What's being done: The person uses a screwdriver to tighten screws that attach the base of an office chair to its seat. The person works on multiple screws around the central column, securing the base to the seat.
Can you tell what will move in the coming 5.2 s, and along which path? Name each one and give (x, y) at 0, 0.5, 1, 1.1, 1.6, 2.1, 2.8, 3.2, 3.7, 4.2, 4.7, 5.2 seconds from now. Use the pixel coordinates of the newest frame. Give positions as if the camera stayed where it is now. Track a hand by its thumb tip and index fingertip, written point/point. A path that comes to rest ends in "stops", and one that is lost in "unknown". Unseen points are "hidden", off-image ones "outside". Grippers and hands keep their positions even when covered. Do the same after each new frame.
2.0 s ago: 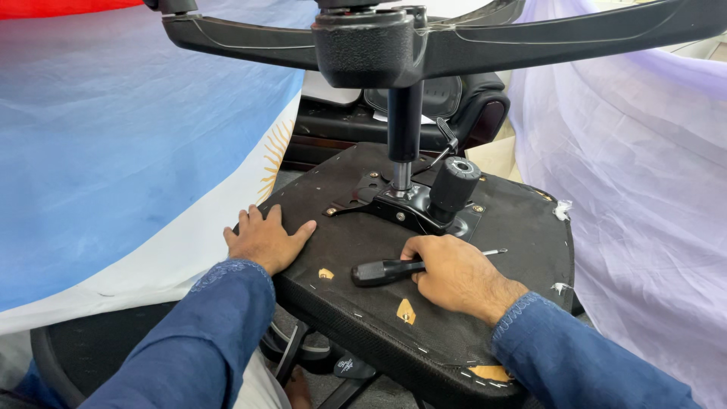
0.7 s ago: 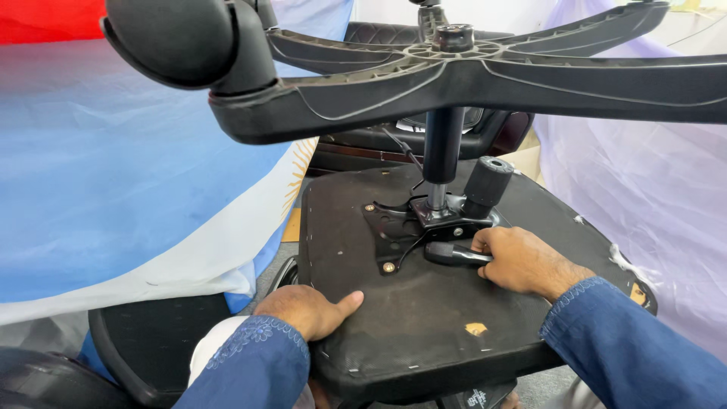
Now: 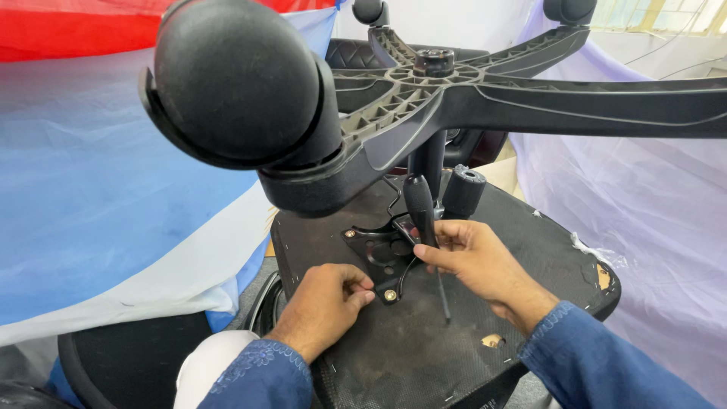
black-handled screwdriver: (426, 227) (413, 213) (409, 216) (404, 219) (406, 219) (399, 222) (395, 226) (396, 218) stops
left hand: (372, 296)/(367, 291) (380, 277)/(381, 270) (387, 276)/(388, 272) (388, 276)/(390, 273) (389, 277)/(392, 273) (394, 284)/(392, 275) (401, 283)/(393, 281) (402, 278)/(396, 278) (399, 279)/(396, 275) stops
right hand: (417, 250)/(410, 240) (397, 238)/(394, 224) (393, 245)/(391, 232) (391, 249)/(388, 234) (392, 247)/(388, 231) (387, 251)/(384, 232) (400, 249)/(379, 217) (396, 242)/(385, 210) (395, 241)/(384, 197) (393, 242)/(396, 194) (398, 242)/(385, 203) (389, 244)/(388, 214)

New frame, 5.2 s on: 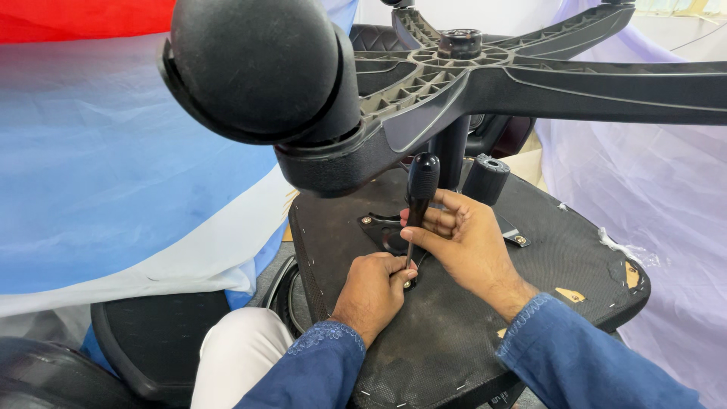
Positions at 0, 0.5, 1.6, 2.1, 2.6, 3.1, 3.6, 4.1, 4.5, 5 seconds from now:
black-handled screwdriver: (418, 207) (446, 201) (481, 255) (494, 249) (465, 215) (464, 207) (459, 208) (453, 205) (436, 211) (425, 209)
black office chair: (445, 192) (445, 192) (460, 188) (471, 202) (487, 206) stops
left hand: (415, 271)/(415, 266) (410, 288)/(406, 271) (447, 308)/(434, 300) (468, 329)/(461, 320) (398, 299)/(391, 285) (405, 283)/(404, 269) (413, 261)/(423, 254) (427, 261)/(428, 254) (422, 264)/(421, 260) (422, 262)/(424, 260)
right hand: (410, 233)/(409, 202) (431, 229)/(431, 204) (447, 259)/(443, 242) (459, 255)/(456, 232) (442, 236)/(444, 223) (441, 229)/(448, 216) (439, 230)/(445, 219) (430, 231)/(440, 220) (431, 228)/(418, 191) (414, 232)/(413, 197)

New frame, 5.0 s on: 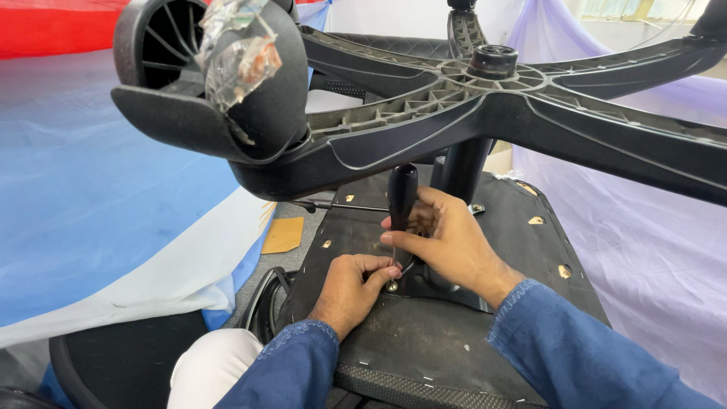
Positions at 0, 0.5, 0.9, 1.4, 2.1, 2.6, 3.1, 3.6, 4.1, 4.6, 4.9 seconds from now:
black-handled screwdriver: (399, 216) (398, 213) (395, 214) (402, 214) (414, 212) (410, 212) stops
right hand: (389, 239)/(387, 205) (392, 235)/(393, 201) (398, 234)/(388, 195) (398, 237)/(386, 196) (404, 239)/(408, 206) (400, 238)/(405, 201) (405, 231)/(396, 201) (398, 235)/(393, 207) (397, 236)/(395, 198) (400, 240)/(401, 204) (404, 235)/(393, 205)

